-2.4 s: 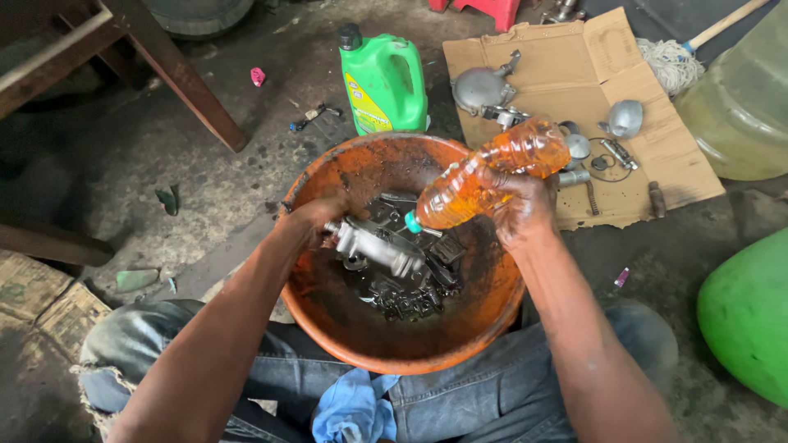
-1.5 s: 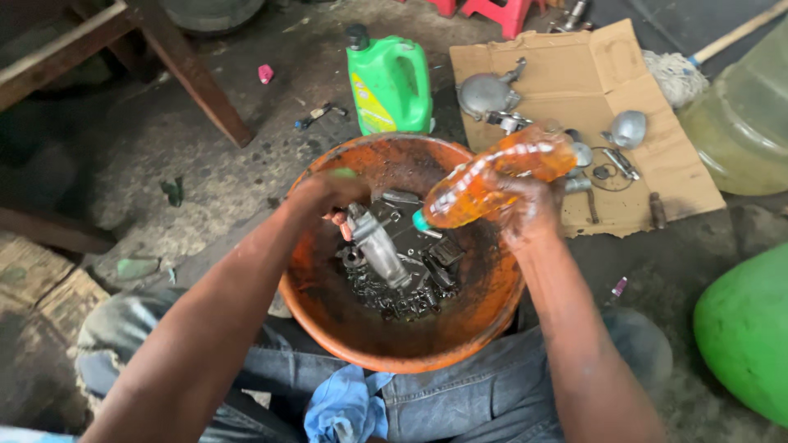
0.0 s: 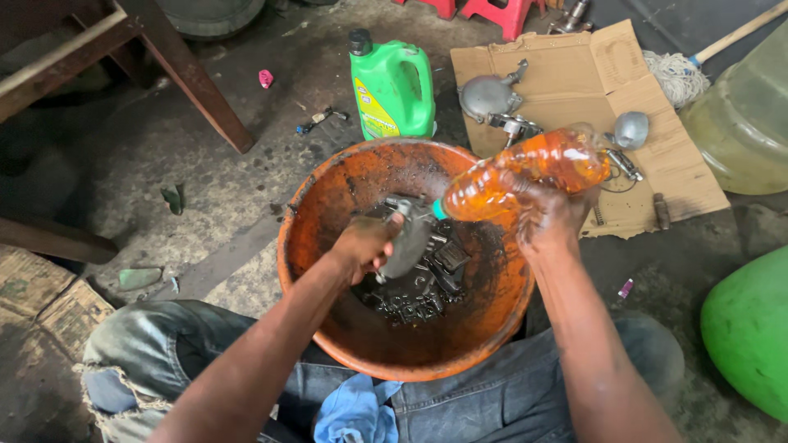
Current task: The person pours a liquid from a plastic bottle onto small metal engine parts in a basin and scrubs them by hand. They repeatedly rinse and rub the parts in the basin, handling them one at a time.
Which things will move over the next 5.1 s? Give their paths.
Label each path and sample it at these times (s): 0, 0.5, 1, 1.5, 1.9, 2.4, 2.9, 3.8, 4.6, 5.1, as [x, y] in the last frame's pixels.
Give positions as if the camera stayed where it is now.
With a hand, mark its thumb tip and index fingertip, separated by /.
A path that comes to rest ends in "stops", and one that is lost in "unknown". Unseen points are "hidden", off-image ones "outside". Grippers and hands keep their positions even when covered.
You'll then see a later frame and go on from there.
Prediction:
plastic bottle of amber liquid with teal cap: [522, 176] [513, 180] [495, 192] [508, 193] [495, 198] [524, 185] [541, 176] [540, 177] [509, 172] [560, 166]
round aluminium engine cover: [408, 241] [427, 253] [423, 252] [396, 244] [401, 235] [396, 236] [393, 236] [417, 243] [418, 235] [378, 215]
left hand: [403, 216]/[388, 245] [399, 227]/[388, 234] [387, 214]/[382, 244] [363, 224]/[361, 232] [360, 220]/[366, 227] [341, 213]/[342, 236] [341, 215]/[343, 236] [387, 257]/[389, 252] [376, 261]/[409, 238] [375, 211]/[355, 212]
right hand: [509, 180]/[547, 154] [497, 188]/[527, 156] [479, 201]/[508, 162] [489, 202]/[509, 168] [476, 209]/[505, 164] [513, 184]/[554, 148] [527, 175]/[570, 144] [536, 176]/[588, 151] [510, 170]/[536, 145] [582, 143]/[567, 150]

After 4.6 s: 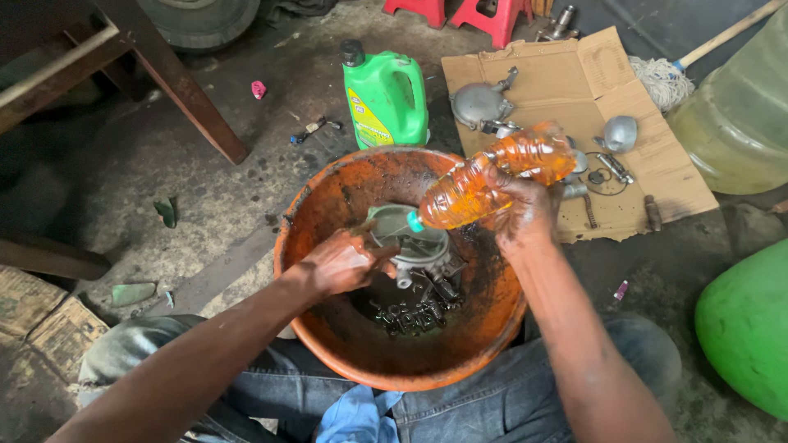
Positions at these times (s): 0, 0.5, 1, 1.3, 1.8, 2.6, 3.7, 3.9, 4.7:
plastic bottle of amber liquid with teal cap: [495, 177] [545, 169] [591, 166] [613, 195] [647, 196] [604, 202] [538, 157] [510, 173] [513, 176]
round aluminium engine cover: [409, 241] [367, 223] [386, 203] [390, 216] [545, 149] [563, 112] stops
small ring-shaped metal part: hidden [359, 269] [359, 269] [359, 269] hidden hidden [385, 250] [409, 254] [408, 250]
left hand: [367, 269]/[399, 245] [364, 219]/[345, 221] [349, 197]/[359, 201] [367, 201]/[367, 205] [519, 133]/[525, 136] [516, 158]/[514, 166] [374, 237]/[395, 239] [402, 231]/[418, 241] [392, 227]/[415, 237]
right hand: [495, 175]/[520, 149] [564, 146]/[551, 153] [615, 145]/[597, 143] [634, 180]/[617, 176] [678, 183]/[659, 177] [627, 187]/[611, 183] [511, 169]/[514, 153] [501, 192]/[497, 163] [504, 194]/[491, 173]

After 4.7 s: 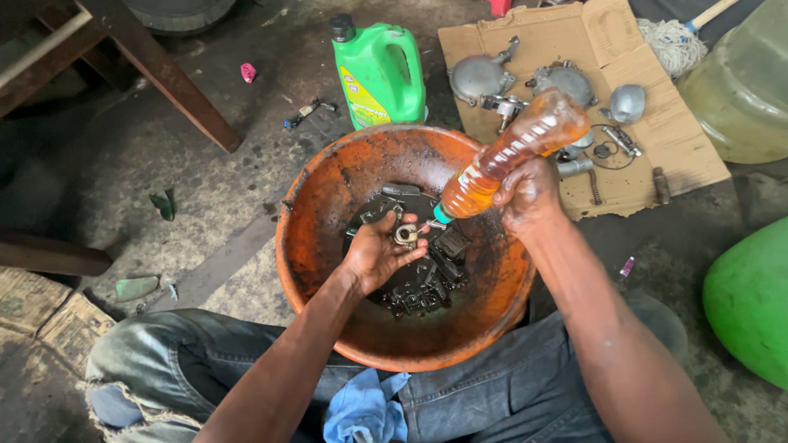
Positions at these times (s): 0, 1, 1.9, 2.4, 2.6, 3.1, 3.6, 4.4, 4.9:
plastic bottle of amber liquid with teal cap: [513, 155] [505, 159] [494, 166] [508, 162] [505, 158] [500, 162] [495, 164] [500, 158] [493, 162]
right hand: [504, 175]/[490, 153] [494, 185]/[483, 157] [489, 191]/[478, 159] [497, 199]/[484, 163] [491, 197]/[481, 161] [486, 195]/[483, 161] [487, 192]/[474, 164] [485, 190]/[482, 156] [479, 191]/[479, 156]

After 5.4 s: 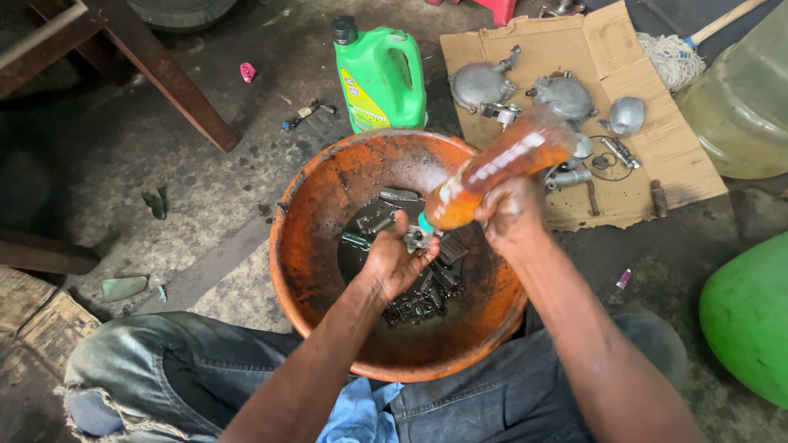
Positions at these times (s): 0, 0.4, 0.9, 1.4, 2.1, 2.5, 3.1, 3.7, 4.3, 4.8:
plastic bottle of amber liquid with teal cap: [497, 170] [549, 133] [658, 117] [670, 149] [640, 154] [580, 144] [428, 203] [405, 191] [473, 147] [507, 163]
small ring-shaped metal part: [417, 240] [407, 200] [394, 205] [510, 164] hidden hidden [578, 186] stops
orange plastic basin: [399, 255] [399, 255] [399, 255] [399, 255] [399, 255] [399, 255] [399, 255] [420, 249] [467, 273] [455, 283]
left hand: [404, 215]/[425, 221] [424, 209]/[420, 197] [398, 214]/[398, 198] [516, 182]/[518, 160] [583, 188]/[588, 183] [510, 171]/[508, 139] [429, 220]/[425, 186] [409, 185]/[412, 155] [491, 143]/[491, 122] [518, 161]/[527, 137]
right hand: [486, 193]/[480, 166] [577, 131]/[563, 132] [695, 110]/[660, 108] [703, 141]/[670, 131] [676, 146]/[646, 139] [608, 118]/[568, 126] [440, 169]/[425, 187] [517, 232]/[532, 215] [559, 234]/[560, 191] [531, 223]/[524, 200]

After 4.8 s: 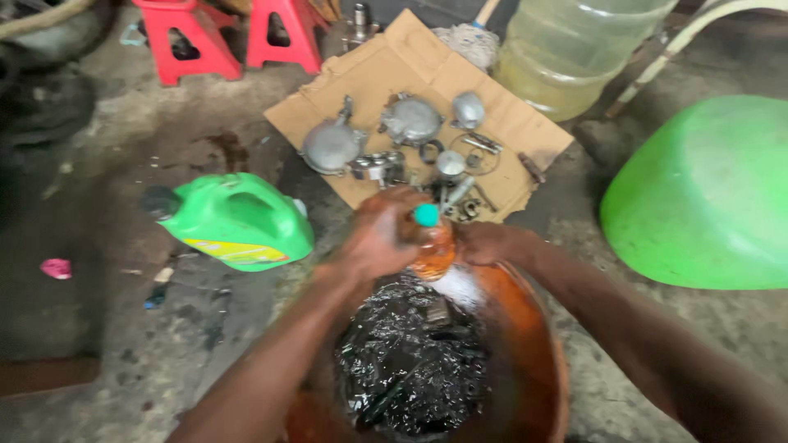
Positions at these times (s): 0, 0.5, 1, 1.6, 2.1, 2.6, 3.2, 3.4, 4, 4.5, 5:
plastic bottle of amber liquid with teal cap: [428, 244] [444, 244] [548, 252] [611, 251] [624, 327] [709, 362] [768, 390] [753, 367] stops
orange plastic basin: [421, 354] [503, 354] [518, 338] [522, 347] [551, 386] [522, 373] [525, 347] [513, 332] [509, 387] [527, 403] [513, 392]
left hand: [439, 239]/[434, 207] [448, 231]/[449, 201] [572, 234]/[565, 208] [642, 237]/[640, 215] [654, 331]/[653, 288] [706, 371]/[700, 302] [462, 239]/[465, 205] [463, 220]/[459, 197] [504, 246]/[503, 236] [545, 251]/[543, 241] [470, 346]/[483, 336]
right hand: [461, 259]/[440, 236] [590, 274]/[581, 255] [644, 331]/[648, 335] [650, 313]/[678, 284] [632, 355]/[646, 294] [710, 373]/[748, 345] [748, 381]/outside [718, 403]/[741, 420] outside outside [569, 423]/[562, 373]

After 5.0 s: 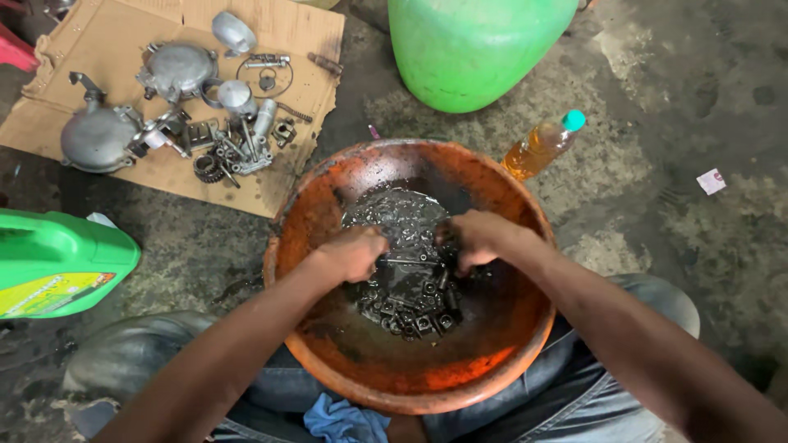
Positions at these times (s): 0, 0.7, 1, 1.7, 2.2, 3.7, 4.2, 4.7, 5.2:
green-handled screwdriver: [392, 261] [393, 203] [390, 214] hidden hidden hidden hidden hidden hidden
left hand: [369, 269]/[375, 255] [384, 230]/[389, 211] [393, 228]/[403, 210] [383, 290]/[387, 270] [379, 308]/[385, 305] [356, 207]/[362, 221] [357, 198]/[366, 219] [340, 188]/[347, 214] [344, 192]/[354, 211]
right hand: [464, 270]/[442, 240] [469, 199]/[469, 191] [422, 227]/[406, 210] [445, 205]/[431, 191] [429, 317]/[418, 311] [398, 326]/[369, 316] [382, 294]/[374, 290] [380, 304]/[363, 291] [376, 305]/[363, 297]

